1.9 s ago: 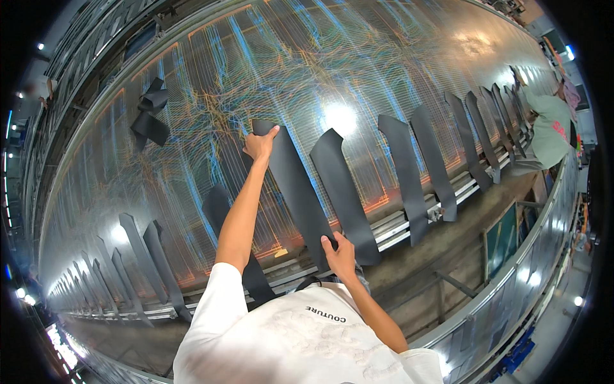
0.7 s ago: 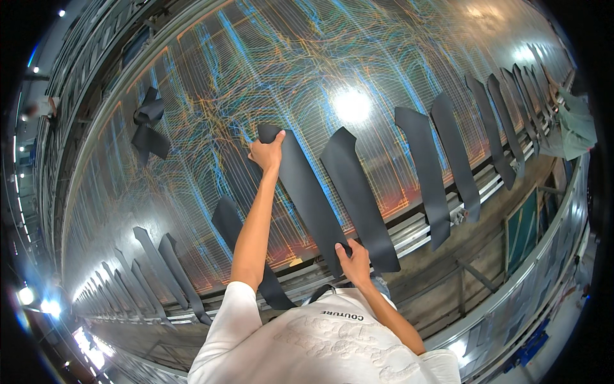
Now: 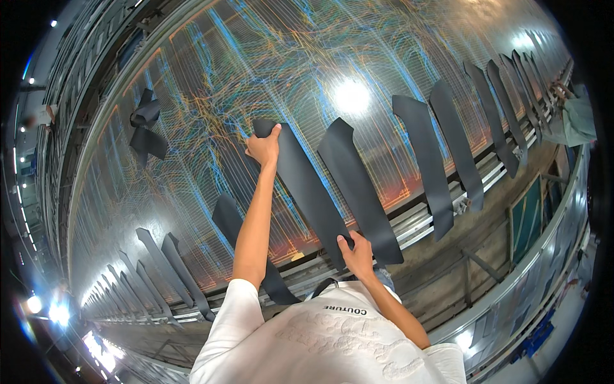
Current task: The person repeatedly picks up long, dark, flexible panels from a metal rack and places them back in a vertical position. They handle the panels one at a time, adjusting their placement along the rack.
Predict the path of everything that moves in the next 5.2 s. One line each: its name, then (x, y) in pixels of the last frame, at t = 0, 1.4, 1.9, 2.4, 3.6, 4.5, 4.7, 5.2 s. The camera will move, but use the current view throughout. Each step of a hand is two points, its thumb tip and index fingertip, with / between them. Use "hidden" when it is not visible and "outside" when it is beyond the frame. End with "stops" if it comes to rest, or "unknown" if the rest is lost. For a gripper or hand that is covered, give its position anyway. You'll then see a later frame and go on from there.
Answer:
dark flexible panel, slanted end: (307, 190) (308, 191) (307, 191) (309, 191) (294, 179) stops
dark flexible panel, slanted end: (429, 161) (429, 161) (429, 161) (429, 161) (429, 161) (426, 160) (445, 170) (411, 138)
left hand: (280, 125)/(269, 135) (277, 123)/(266, 131) (279, 123)/(265, 131) (281, 123)/(257, 129) (350, 222)/(339, 206) (430, 179)/(427, 181) (435, 150)/(442, 148) (388, 81)/(374, 88)
right hand: (341, 237)/(346, 240) (343, 234)/(349, 245) (343, 235)/(348, 243) (343, 235)/(348, 242) (452, 218)/(465, 216) (454, 217)/(451, 228) (477, 251)/(474, 253) (451, 199)/(450, 195)

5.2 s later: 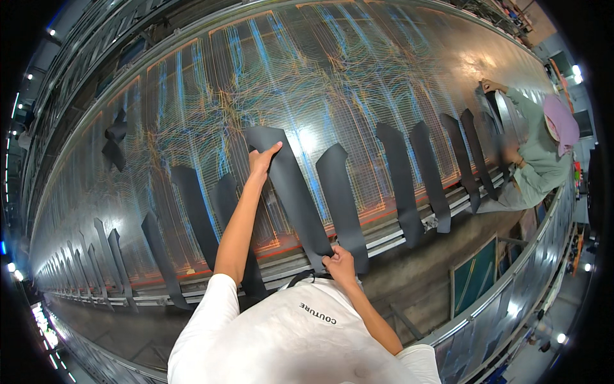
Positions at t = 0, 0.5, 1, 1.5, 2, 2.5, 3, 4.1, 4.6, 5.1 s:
dark flexible panel, slanted end: (296, 196) (299, 193) (297, 192) (297, 192) (294, 193) (294, 192) (294, 192) (296, 192) (293, 180) (287, 180)
left hand: (280, 143)/(273, 148) (285, 138)/(270, 149) (282, 138)/(266, 146) (284, 138)/(269, 145) (282, 138)/(260, 143) (284, 137)/(264, 144) (283, 137)/(262, 144) (284, 136)/(253, 131) (325, 234)/(318, 210) (372, 216)/(367, 217)
right hand: (325, 257)/(325, 253) (324, 248)/(329, 252) (325, 245)/(330, 246) (323, 247)/(328, 248) (320, 243)/(324, 252) (319, 243)/(324, 253) (318, 244)/(323, 253) (318, 243)/(322, 252) (332, 245)/(340, 241) (406, 228)/(403, 238)

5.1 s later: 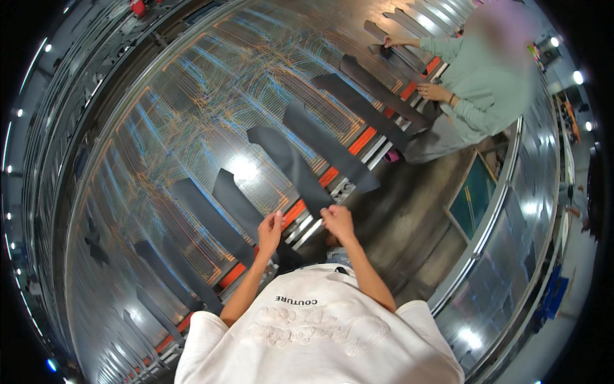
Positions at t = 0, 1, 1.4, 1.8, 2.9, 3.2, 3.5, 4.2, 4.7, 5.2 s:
dark flexible panel, slanted end: (293, 168) (296, 155) (291, 150) (290, 149) (287, 146) (284, 149) (285, 149) (285, 144) (285, 133) (268, 125)
left hand: (280, 213)/(283, 216) (257, 116)/(240, 130) (258, 115)/(241, 128) (255, 118)/(241, 129) (255, 119)/(239, 130) (253, 119)/(235, 131) (254, 118)/(234, 131) (254, 118)/(236, 130) (256, 111)/(223, 118) (334, 181)/(316, 165)
right hand: (322, 208)/(327, 219) (338, 182)/(340, 185) (336, 184)/(338, 185) (334, 187)/(336, 188) (328, 187)/(335, 190) (324, 192)/(332, 196) (325, 193)/(332, 197) (326, 192)/(333, 194) (325, 190)/(333, 193) (329, 179)/(337, 184)

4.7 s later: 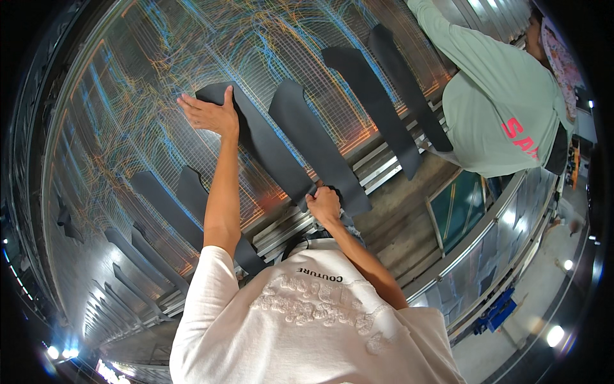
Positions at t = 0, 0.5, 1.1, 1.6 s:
dark flexible panel, slanted end: (268, 145) (241, 143) (237, 199) (237, 199)
dark flexible panel, pointed end: (196, 199) (196, 199) (221, 213) (290, 288)
left hand: (233, 85)/(185, 96) (320, 192)/(303, 167) (239, 240)/(234, 247) (284, 292)/(280, 287)
right hand: (308, 196)/(316, 199) (316, 195)/(324, 198) (322, 198)/(327, 195) (280, 215)/(269, 242)

